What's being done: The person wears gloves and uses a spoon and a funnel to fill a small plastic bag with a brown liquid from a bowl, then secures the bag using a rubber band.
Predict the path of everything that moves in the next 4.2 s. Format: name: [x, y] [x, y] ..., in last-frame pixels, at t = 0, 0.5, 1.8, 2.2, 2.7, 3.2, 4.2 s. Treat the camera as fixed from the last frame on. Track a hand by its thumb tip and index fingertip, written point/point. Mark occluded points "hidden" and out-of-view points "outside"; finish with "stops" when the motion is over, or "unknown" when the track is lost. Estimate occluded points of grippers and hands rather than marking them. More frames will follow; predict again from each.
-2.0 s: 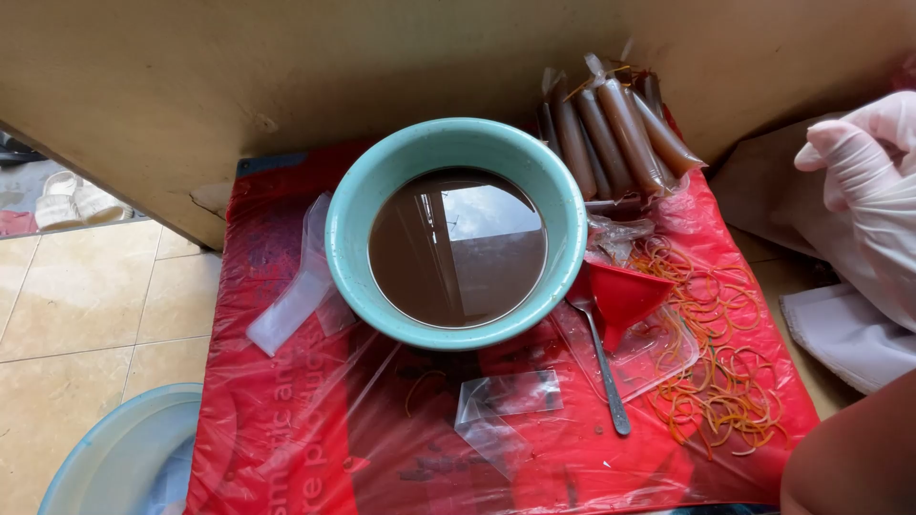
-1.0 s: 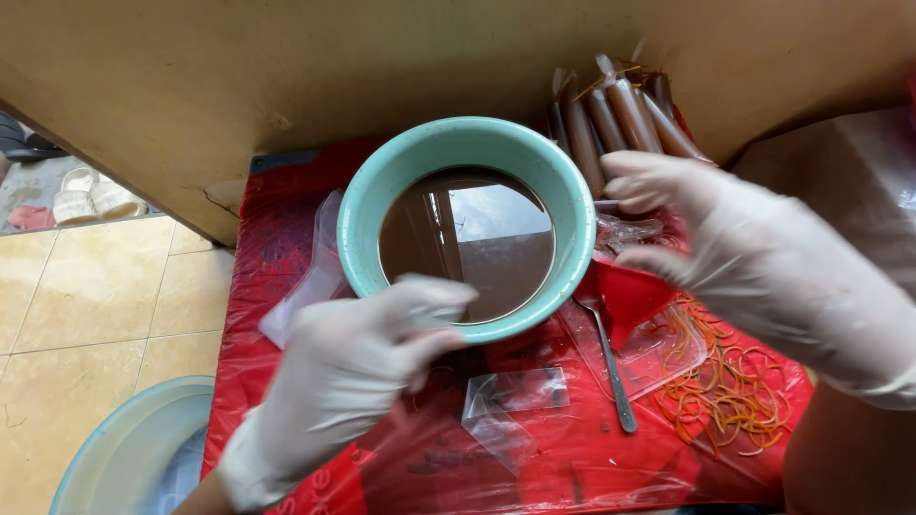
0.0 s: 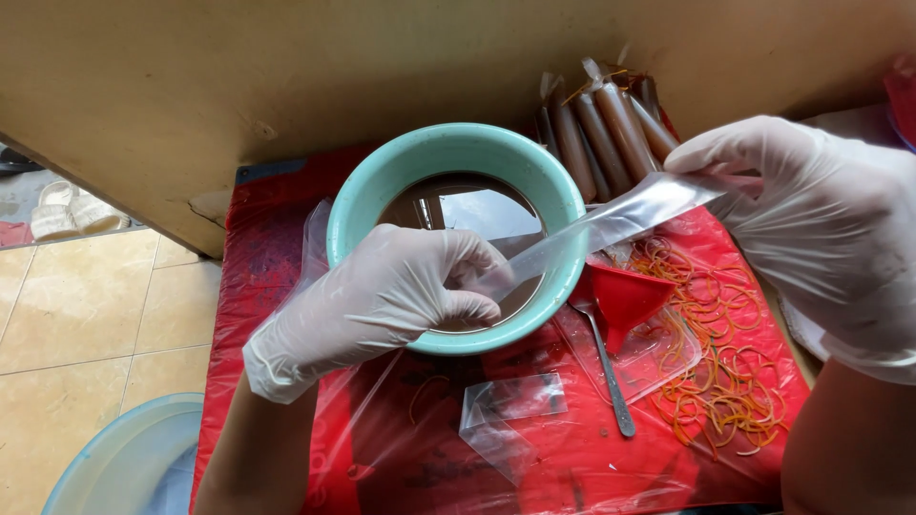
narrow clear plastic bag: [580, 239] [553, 298] [562, 300] [563, 301] [552, 336] [511, 373] [506, 354]
red plastic funnel: [624, 299] [624, 299] [624, 299] [624, 299] [624, 299] [624, 299] [683, 208]
left hand: [492, 313]/[500, 298] [443, 374]/[444, 368] [561, 316]/[561, 325] [533, 351]/[517, 341] [544, 419]/[504, 349] [569, 323]/[564, 326] [548, 339]/[532, 331]
right hand: [688, 207]/[683, 156] [673, 235]/[678, 232] [604, 266]/[601, 254] [644, 236]/[641, 224] [627, 273]/[625, 251] [620, 305]/[588, 290] [735, 243]/[750, 207]

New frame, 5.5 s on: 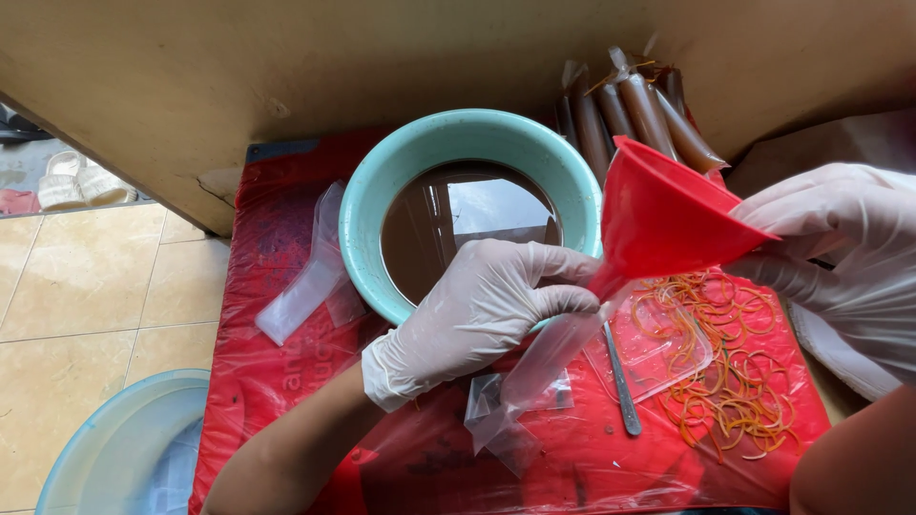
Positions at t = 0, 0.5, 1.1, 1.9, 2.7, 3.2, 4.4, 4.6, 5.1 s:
narrow clear plastic bag: [541, 365] [559, 368] [552, 429] [538, 437] [535, 441] stops
red plastic funnel: [661, 222] [673, 218] [589, 332] [564, 343] [557, 343] [562, 342] [593, 351] stops
metal spoon: [613, 353] [613, 353] [613, 353] [613, 353] [626, 354] [665, 287] [569, 242] [565, 236] [566, 247]
left hand: [600, 302]/[601, 296] [625, 279]/[660, 300] [590, 407]/[621, 403] [560, 388]/[555, 325] [545, 384]/[553, 349] [568, 384]/[568, 321] [548, 389]/[557, 403] stops
right hand: [722, 264]/[725, 254] [743, 256]/[753, 241] [678, 365]/[652, 394] [734, 169]/[729, 161] [604, 333]/[643, 335] [663, 309]/[678, 298] [589, 255]/[608, 253] [586, 261]/[576, 254] [579, 257]/[592, 230]

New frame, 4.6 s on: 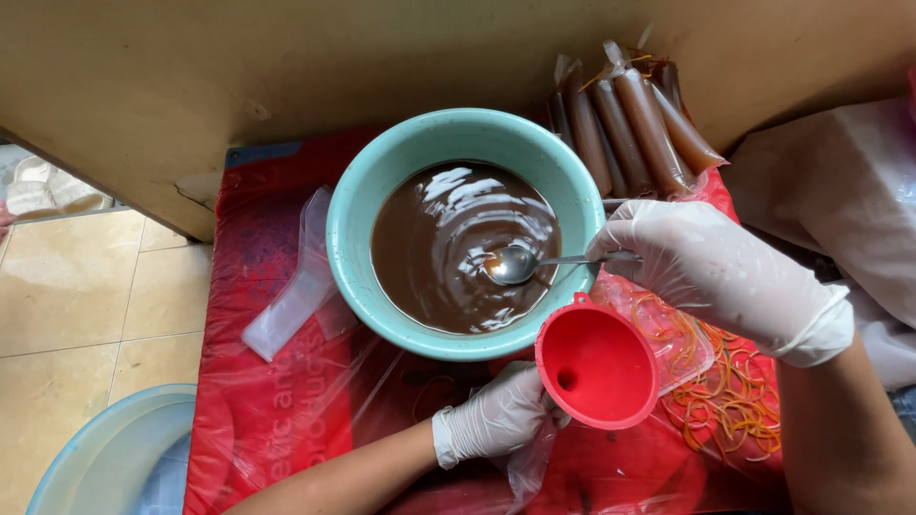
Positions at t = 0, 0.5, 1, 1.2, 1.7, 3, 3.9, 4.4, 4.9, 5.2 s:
metal spoon: [570, 259] [568, 263] [555, 257] [556, 235] [554, 210] [547, 218] [609, 200] [550, 224] [625, 234] [635, 242]
left hand: [548, 404]/[560, 416] [552, 401]/[560, 416] [569, 386]/[562, 410] [575, 392]/[572, 398] [579, 389]/[581, 384] [579, 387]/[591, 337] [576, 384]/[589, 336] [571, 389]/[590, 338] [570, 386]/[588, 336] [571, 381]/[591, 339]
right hand: [588, 277]/[578, 270] [580, 268]/[592, 240] [573, 248]/[568, 238] [560, 224]/[550, 209] [568, 193]/[549, 201] [641, 195]/[612, 192] [742, 172]/[716, 181] [631, 203]/[607, 205] [772, 198]/[745, 199] [795, 189]/[776, 211]

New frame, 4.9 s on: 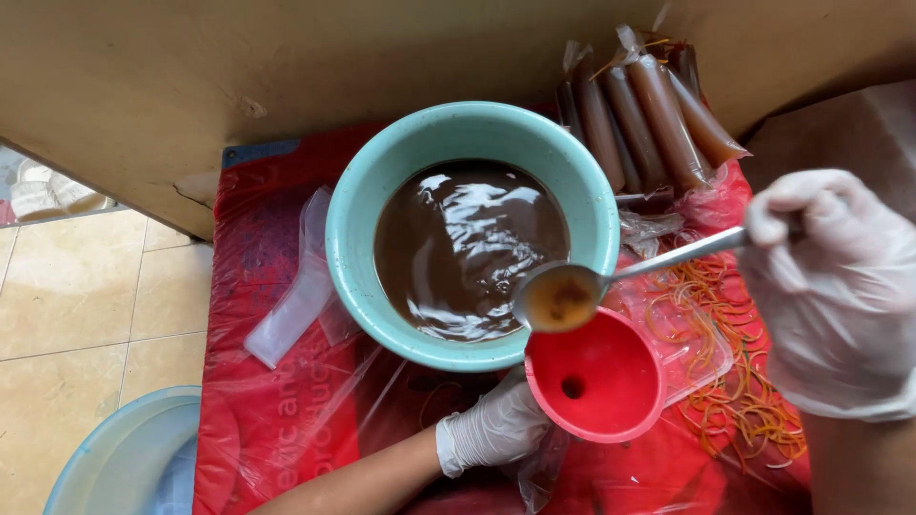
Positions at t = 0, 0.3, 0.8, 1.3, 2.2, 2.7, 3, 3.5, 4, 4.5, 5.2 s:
metal spoon: [651, 265] [665, 279] [568, 247] [601, 247] [568, 254] [590, 246] [665, 294] [581, 234] [575, 247] [644, 241] [569, 251]
right hand: [809, 206]/[778, 206] [838, 197]/[815, 221] [643, 214]/[615, 217] [725, 205]/[699, 194] [639, 222]/[610, 219] [699, 206]/[670, 196] [807, 203]/[760, 199] [669, 208]/[644, 208] [680, 207]/[651, 200] [793, 189]/[759, 197] [668, 211]/[641, 211]

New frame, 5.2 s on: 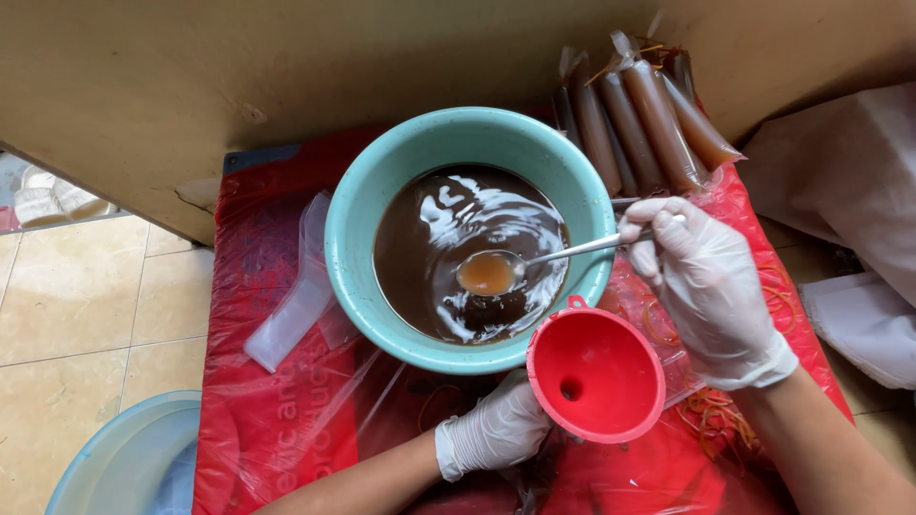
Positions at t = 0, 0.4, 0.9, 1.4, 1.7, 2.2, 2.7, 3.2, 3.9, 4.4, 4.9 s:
metal spoon: [564, 253] [653, 291] [572, 246] [582, 249] [646, 284] [574, 246] [576, 248] [643, 274] [562, 247] [649, 291] [570, 250]
left hand: [589, 404]/[597, 330] [584, 393]/[602, 368] [588, 410]/[603, 371] [584, 410]/[599, 385] [583, 395]/[598, 368] [589, 414]/[603, 376] [583, 407]/[604, 374] [579, 391]/[603, 349] [582, 398]/[603, 354] [584, 398]/[604, 363] [579, 401]/[602, 367]
right hand: [661, 214]/[634, 213] [771, 202]/[757, 218] [648, 218]/[623, 221] [689, 214]/[668, 209] [772, 195]/[756, 209] [653, 217]/[628, 223] [679, 208]/[655, 206] [790, 196]/[772, 211] [651, 214]/[625, 212] [775, 198]/[764, 211] [636, 221]/[613, 226]

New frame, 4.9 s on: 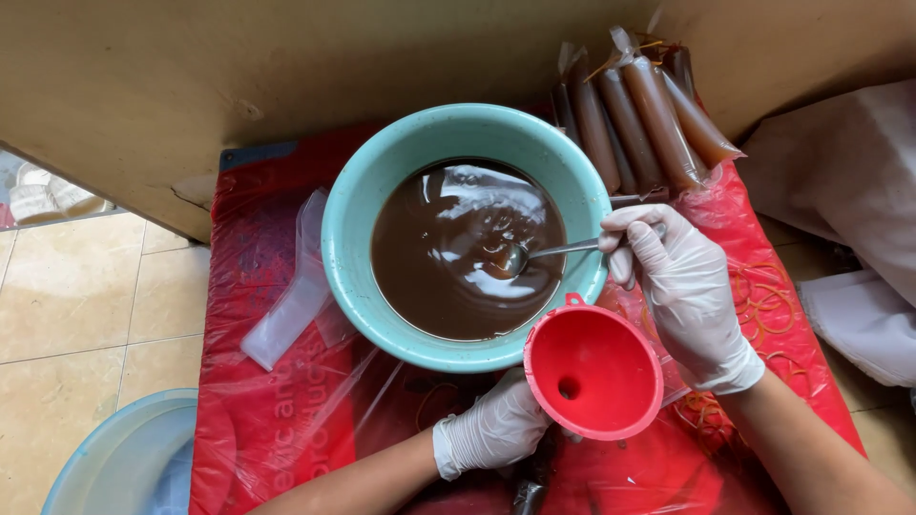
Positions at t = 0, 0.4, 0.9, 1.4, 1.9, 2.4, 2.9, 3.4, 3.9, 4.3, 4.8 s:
narrow clear plastic bag: [532, 469] [532, 470] [532, 470] [533, 470] [532, 471] [532, 483] [547, 494] [572, 514] [548, 433] [547, 428] hidden
red plastic funnel: [593, 372] [592, 372] [590, 373] [593, 373] [593, 374] [592, 374] [616, 430] [603, 379] [569, 325] [574, 315] [591, 338]
metal spoon: [568, 248] [572, 245] [641, 269] [568, 248] [616, 255] [666, 293] [696, 186] [619, 227] [625, 225] [627, 227] [702, 150]
left hand: [577, 399]/[599, 365] [581, 404]/[602, 366] [570, 387]/[601, 346] [579, 395]/[601, 360] [586, 406]/[601, 360] [586, 410]/[603, 377] [593, 474]/[615, 371] [599, 494]/[633, 466] [593, 448]/[601, 418] [583, 408]/[588, 398] [582, 443]/[598, 415]
right hand: [635, 218]/[611, 223] [669, 209]/[645, 204] [784, 191]/[764, 204] [641, 220]/[613, 219] [748, 208]/[722, 199] [845, 228]/[839, 238] [858, 167]/[854, 167] [760, 198]/[724, 203] [662, 222]/[633, 225] [707, 200]/[678, 199] outside

